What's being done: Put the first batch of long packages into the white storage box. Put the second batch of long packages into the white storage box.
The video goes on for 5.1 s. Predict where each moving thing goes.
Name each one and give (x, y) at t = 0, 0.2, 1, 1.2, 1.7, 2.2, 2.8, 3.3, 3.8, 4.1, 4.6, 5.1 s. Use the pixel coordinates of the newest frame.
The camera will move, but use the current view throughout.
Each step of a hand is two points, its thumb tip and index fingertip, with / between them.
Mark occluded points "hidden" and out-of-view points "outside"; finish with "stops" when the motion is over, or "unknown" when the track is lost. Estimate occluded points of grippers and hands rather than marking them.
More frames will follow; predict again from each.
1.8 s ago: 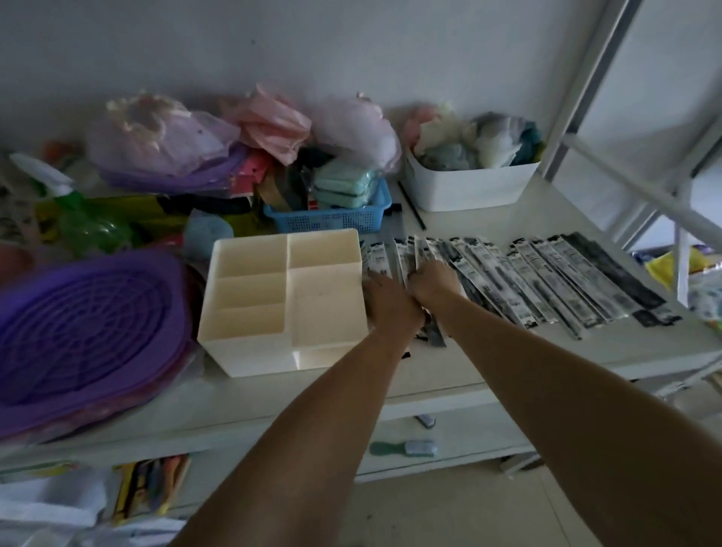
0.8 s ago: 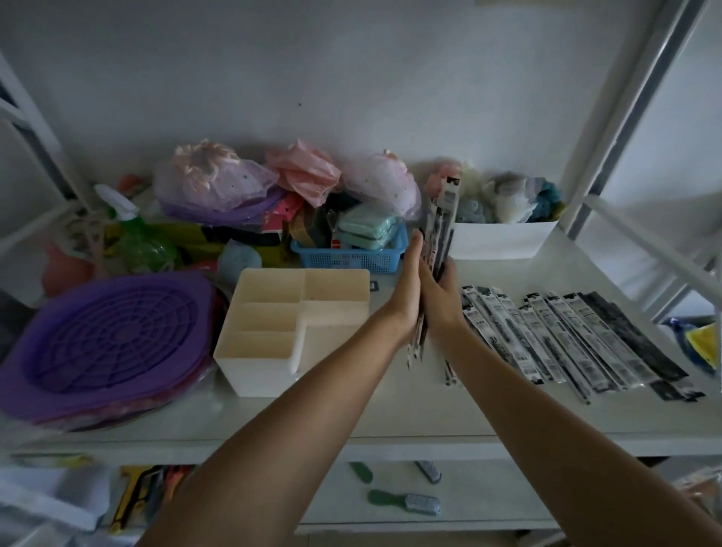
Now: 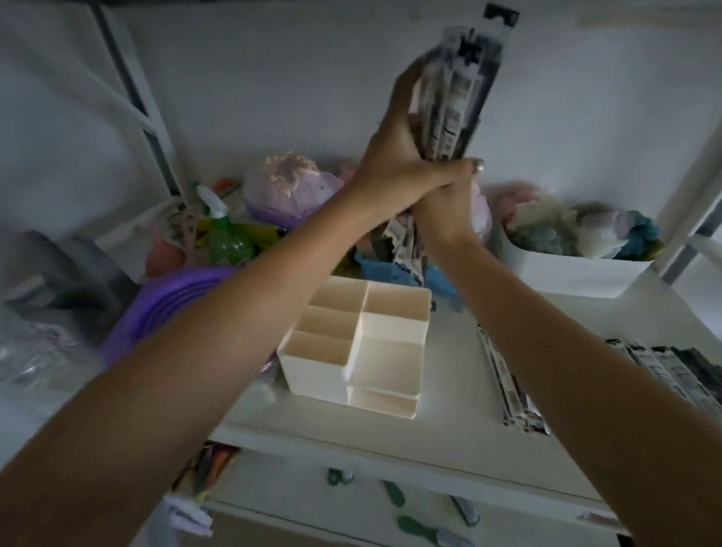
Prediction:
bundle of long white packages: (440, 147) (342, 179) (338, 261) (327, 264) (340, 277) stops
bundle of long white and black packages: (513, 389) (513, 389) (513, 389) (513, 389) (513, 389) (524, 365) (532, 362) (509, 339) (519, 280) (424, 223) (293, 254) (309, 289)
left hand: (468, 174)/(421, 71) (381, 177)/(310, 74) (346, 260)/(332, 238) (340, 261)/(321, 252) (476, 250)/(467, 213) (541, 371)/(488, 364) (531, 364)/(509, 372) (505, 355)/(500, 352) (500, 322)/(497, 282) (400, 277)/(406, 226) (287, 220)/(302, 187) (310, 240)/(337, 230)
right hand: (422, 165)/(414, 151) (334, 198)/(321, 189) (323, 295)/(331, 263) (318, 297)/(336, 259) (441, 286)/(437, 265) (569, 359)/(548, 340) (575, 348)/(554, 336) (500, 315)/(510, 349) (489, 268)/(490, 275) (435, 164)/(414, 191) (292, 214)/(274, 225) (307, 274)/(300, 281)

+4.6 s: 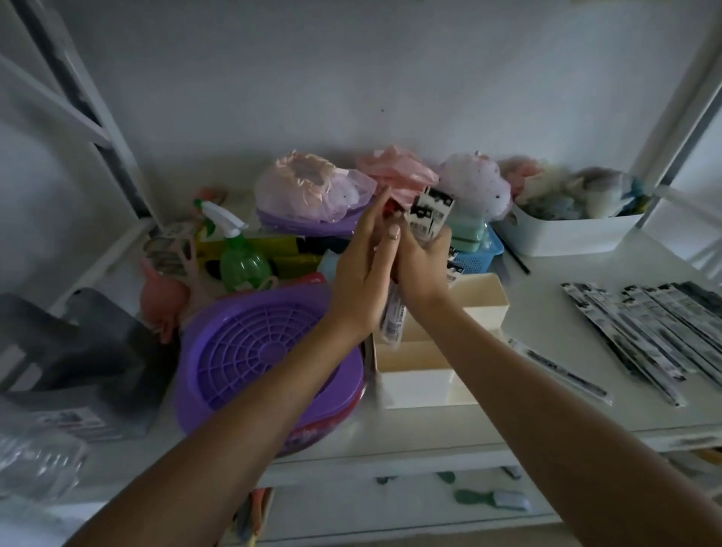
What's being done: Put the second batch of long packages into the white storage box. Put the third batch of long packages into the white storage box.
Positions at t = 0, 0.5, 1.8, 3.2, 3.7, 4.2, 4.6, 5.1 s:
bundle of long white and black packages: (411, 265) (401, 298) (381, 316) stops
bundle of long white packages: (620, 336) (620, 336) (627, 331) (585, 279) (492, 218) (433, 260) (426, 286) (419, 291)
left hand: (388, 228)/(387, 189) (403, 246)/(423, 231) (619, 331)/(558, 324) (588, 287)/(572, 272) (482, 269)/(458, 246) (394, 215)/(388, 188) (445, 230)/(453, 197) (420, 284)/(436, 255)
right hand: (387, 221)/(384, 236) (379, 282)/(370, 290) (668, 330)/(656, 327) (563, 268)/(584, 264) (465, 221)/(471, 213) (416, 260)/(417, 245) (409, 283)/(408, 261) (403, 300)/(404, 268)

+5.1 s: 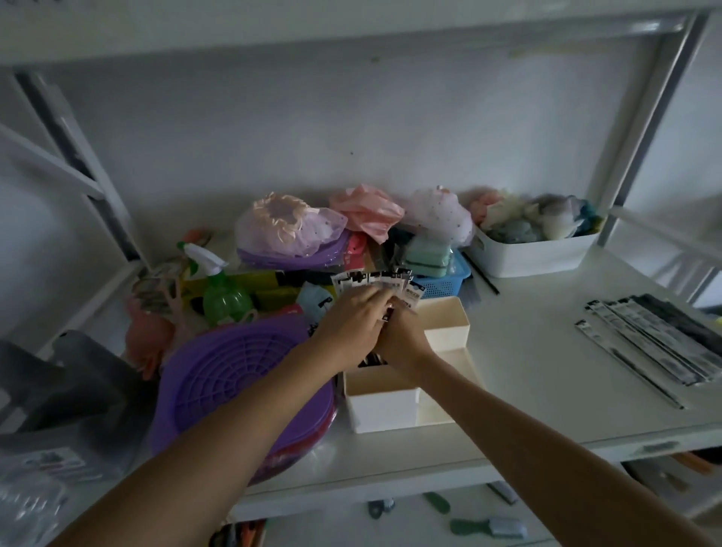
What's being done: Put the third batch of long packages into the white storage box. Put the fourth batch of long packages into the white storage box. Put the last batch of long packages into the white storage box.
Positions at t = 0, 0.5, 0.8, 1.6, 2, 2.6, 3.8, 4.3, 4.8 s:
bundle of long white packages: (384, 316) (375, 330) stops
bundle of long white packages: (646, 341) (646, 341) (646, 341) (645, 339) (612, 298) (439, 252) (441, 317) stops
bundle of long black packages: (685, 324) (685, 324) (685, 324) (685, 324) (685, 324) (685, 324) (685, 324) (685, 324) (681, 338)
left hand: (382, 310)/(396, 282) (529, 297)/(523, 285) (635, 343)/(612, 332) (662, 325)/(628, 337) (630, 306)/(607, 301) (443, 291)/(427, 267) (523, 249)/(529, 240) (680, 337)/(676, 324) outside/(690, 324)
right hand: (370, 325)/(371, 296) (541, 323)/(544, 305) (669, 358)/(664, 336) (675, 330)/(647, 332) (639, 298)/(618, 311) (439, 262)/(431, 252) (473, 331)/(485, 302) (686, 351)/(691, 329) outside

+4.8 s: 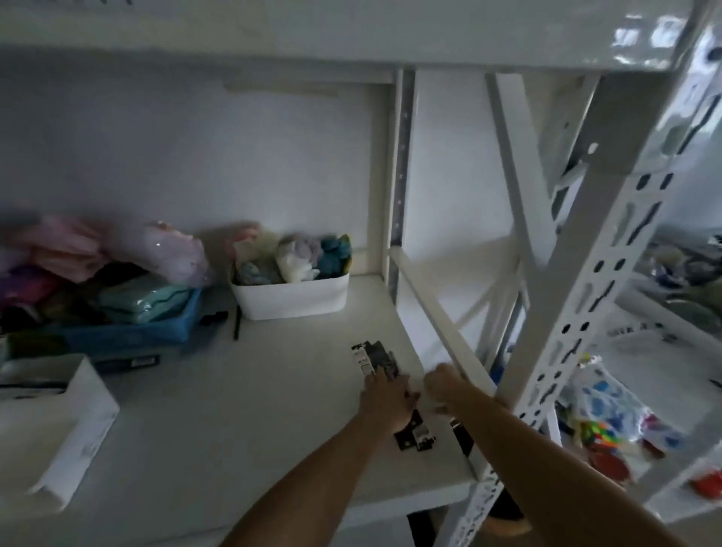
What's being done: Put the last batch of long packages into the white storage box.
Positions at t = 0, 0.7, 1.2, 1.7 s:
bundle of long black packages: (391, 392) (292, 417) outside outside
left hand: (410, 390)/(400, 378) (295, 424)/(287, 401) outside outside
right hand: (424, 393)/(430, 393) (263, 386)/(271, 410) outside outside

